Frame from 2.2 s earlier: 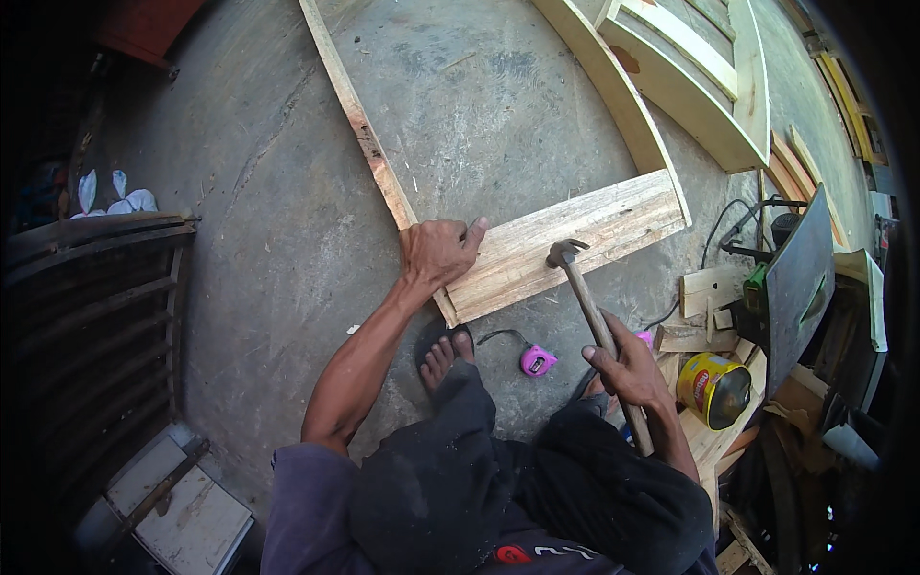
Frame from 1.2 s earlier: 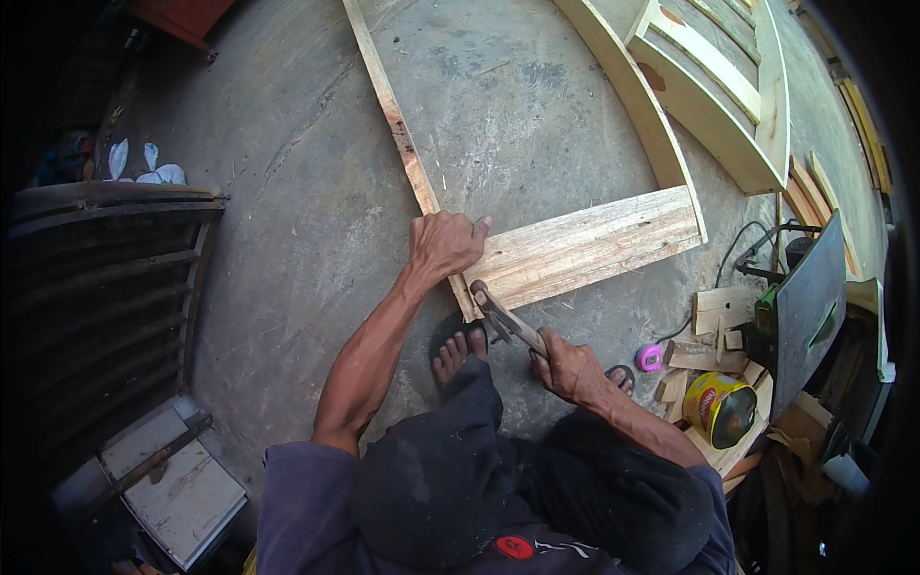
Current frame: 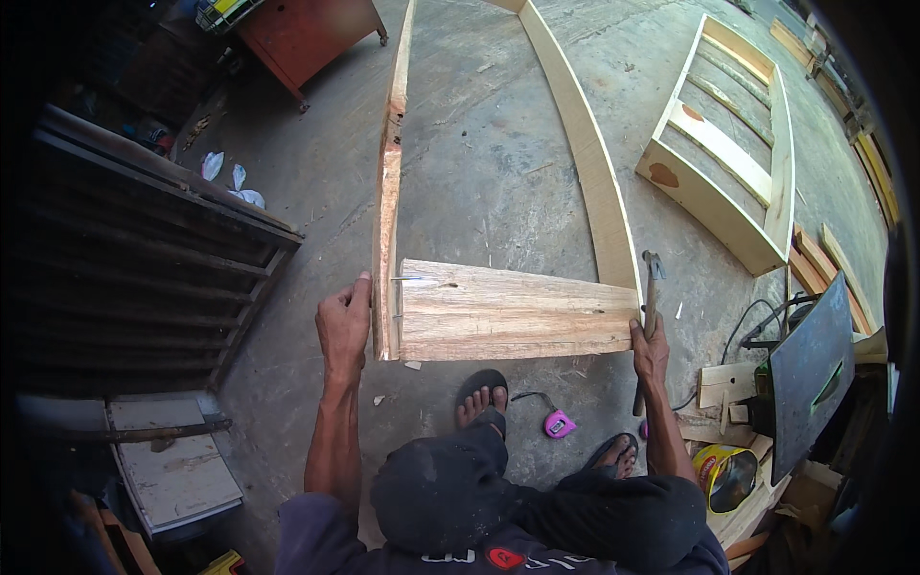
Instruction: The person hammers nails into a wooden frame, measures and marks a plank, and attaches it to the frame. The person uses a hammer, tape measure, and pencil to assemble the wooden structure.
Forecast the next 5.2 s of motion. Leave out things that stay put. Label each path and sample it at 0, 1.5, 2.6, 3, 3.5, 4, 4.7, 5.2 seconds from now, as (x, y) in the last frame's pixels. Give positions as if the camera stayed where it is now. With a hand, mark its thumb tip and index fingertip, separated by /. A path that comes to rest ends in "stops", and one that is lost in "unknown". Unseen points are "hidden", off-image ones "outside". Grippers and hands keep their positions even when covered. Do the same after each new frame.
open rectangular wooden frame: (510, 302) (660, 114) stops
claw hammer: (650, 316) (713, 377) (820, 370) (818, 324) (858, 303) (818, 309) hidden (836, 311)
metal nail: hidden hidden (835, 230) (763, 224) (761, 230) (744, 230) (755, 250) (755, 250)
left hand: (366, 273)/(370, 293) (698, 455)/(674, 421) (786, 231)/(775, 203) (731, 223)/(722, 205) (734, 230)/(728, 212) (724, 229)/(719, 215) (662, 163)/(658, 151) (666, 164)/(664, 150)
right hand: (636, 319)/(648, 308) (674, 427)/(666, 418) (779, 418)/(781, 378) (791, 396)/(822, 344) (839, 386)/(878, 318) (811, 392)/(839, 324) unknown

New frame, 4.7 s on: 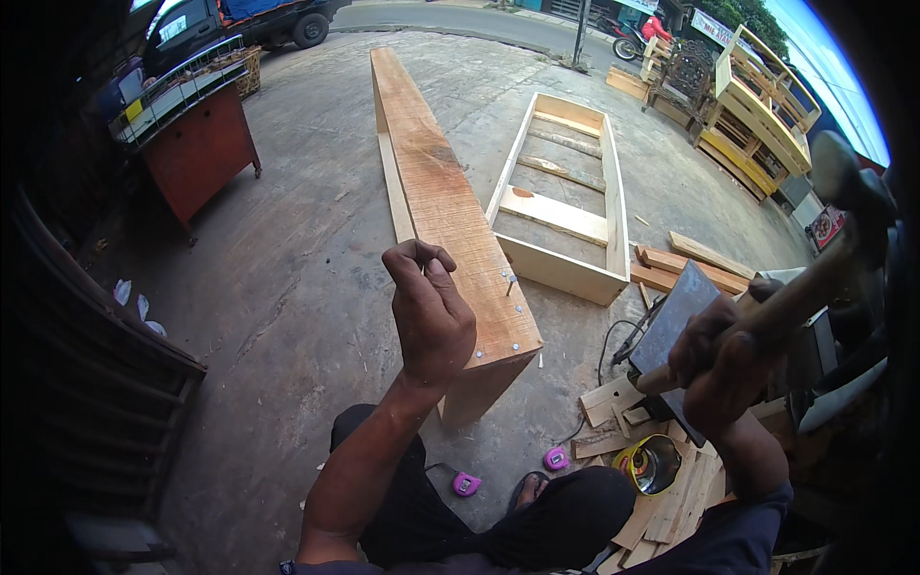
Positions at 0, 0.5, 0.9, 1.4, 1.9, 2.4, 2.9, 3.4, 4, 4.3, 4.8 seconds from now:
open rectangular wooden frame: (448, 230) (448, 230) (448, 230) (448, 230) (448, 230) (448, 230) (448, 230) (409, 326) (402, 349) (382, 356) (404, 336)
claw hammer: (783, 302) (631, 294) (790, 260) (601, 305) (778, 313) (661, 249) (597, 330) (546, 375) (537, 377) (566, 400) (586, 398)
left hand: (435, 261)/(431, 254) (437, 261)/(435, 252) (437, 262)/(437, 254) (441, 261)/(437, 254) (440, 261)/(435, 257) (441, 260)/(436, 255) (419, 266)/(422, 261) (378, 293)/(371, 283) (310, 296)/(305, 293) (281, 303)/(296, 310) (332, 285)/(361, 297)
right hand: (686, 340)/(693, 287) (639, 316)/(618, 315) (754, 332)/(748, 274) (625, 358)/(635, 329) (710, 329)/(693, 293) (649, 297)/(658, 277) (582, 371)/(588, 347) (496, 374)/(472, 395) (520, 401)/(525, 395) (563, 421)/(572, 409) (538, 272)/(481, 274)

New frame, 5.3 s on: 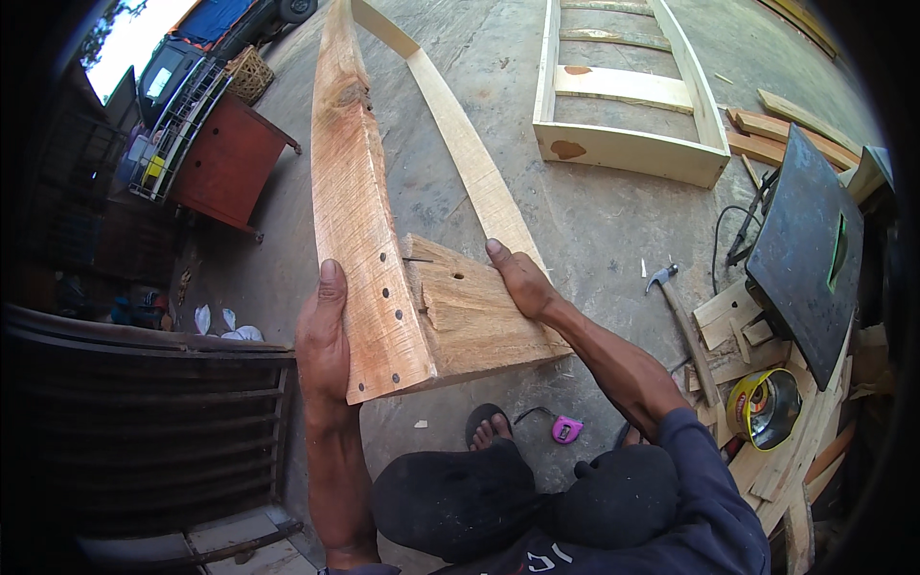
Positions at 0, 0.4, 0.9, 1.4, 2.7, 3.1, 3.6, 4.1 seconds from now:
open rectangular wooden frame: (446, 287) (431, 302) (464, 370) (307, 335) (64, 371) (77, 353) (267, 144) (347, 141)
left hand: (324, 264)/(377, 261) (299, 290)/(345, 274) (338, 380)/(366, 370) (79, 354)/(102, 307) unknown
right hand: (494, 235)/(494, 289) (480, 251)/(486, 296) (541, 266)/(553, 249) (513, 296)/(502, 264) outside/(129, 498) (174, 506)/(144, 404) (113, 113)/(171, 76) (479, 206)/(504, 192)

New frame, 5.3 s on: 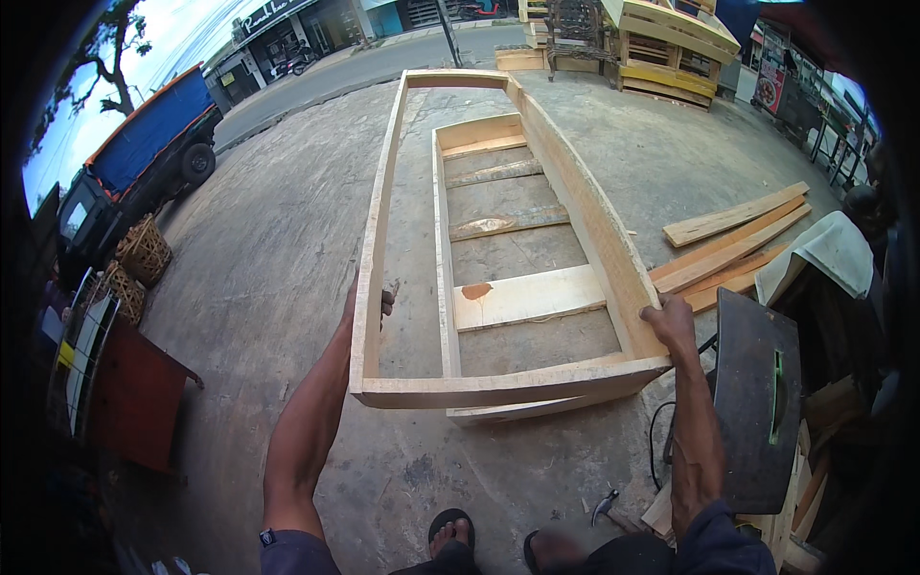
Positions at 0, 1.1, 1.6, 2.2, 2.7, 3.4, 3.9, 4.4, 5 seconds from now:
open rectangular wooden frame: (496, 273) (522, 262) (537, 271) (541, 270) (533, 279) (524, 271) (530, 260) (527, 268) (540, 281)
left hand: (357, 269)/(385, 292) (418, 321)/(417, 312) (428, 316)/(426, 301) (438, 360)/(430, 331) (441, 376)/(438, 383) (450, 367)/(444, 377) (467, 363)/(461, 371) (456, 375)/(451, 373) (435, 351)/(413, 345)
right hand: (640, 313)/(644, 306) (655, 305)/(663, 291) (671, 319)/(676, 307) (656, 337)/(664, 324) (655, 345)/(656, 341) (665, 349)/(665, 350) (677, 343)/(673, 343) (668, 348)/(667, 345) (656, 343)/(676, 339)

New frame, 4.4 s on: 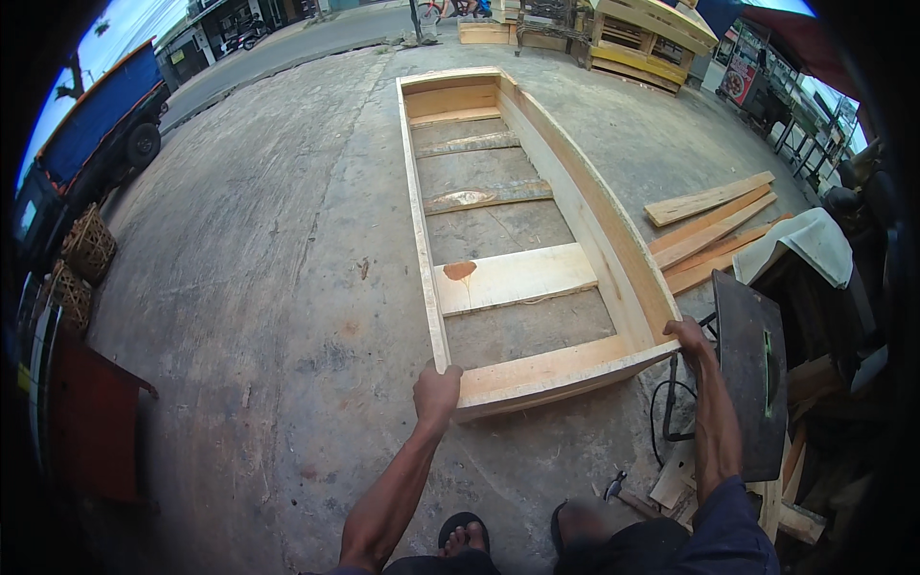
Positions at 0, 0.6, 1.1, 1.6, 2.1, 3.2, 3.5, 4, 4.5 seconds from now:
open rectangular wooden frame: (517, 244) (502, 250) (515, 255) (511, 257) (496, 261) (494, 238) stops
short wooden plank: hidden hidden hidden hidden (769, 507) (769, 507) (766, 504) (757, 496) (733, 492)
tapered brownish wooden board: hidden hidden hidden hidden (762, 504) (782, 516) (794, 525) stops
left hand: (454, 368)/(444, 364) (432, 343)/(402, 336) (600, 388)/(567, 360) (567, 384)/(545, 373) (523, 394)/(513, 385) (494, 360)/(481, 340) (499, 328)/(479, 327) (460, 325)/(432, 331) (451, 322)/(422, 332)
right hand: (666, 328)/(662, 325) (669, 325)/(682, 321) unknown

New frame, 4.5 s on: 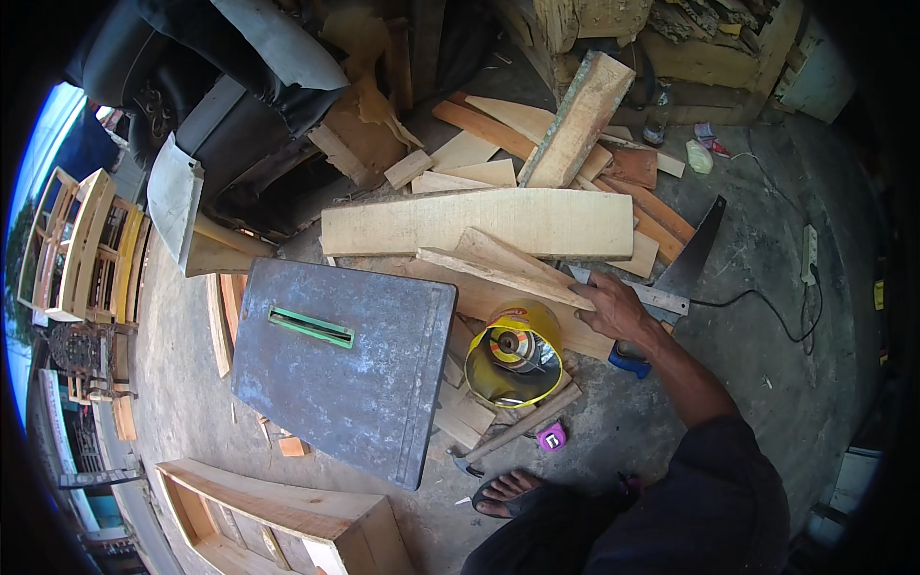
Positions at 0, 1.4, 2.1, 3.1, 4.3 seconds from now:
pink and teal tape measure: (552, 437) (552, 437) (552, 437) (543, 455) outside
long light wooden plank: hidden (524, 210) (483, 216) (370, 425) (370, 425)
short wooden plank: (503, 277) (537, 283) stops
left hand: outside outside (333, 541)/(336, 520) (491, 516)/(479, 502) (421, 550)/(425, 560)
right hand: (584, 323)/(576, 293) (596, 244)/(609, 212) (514, 409)/(502, 358) (552, 469)/(531, 443) (554, 442)/(556, 430)

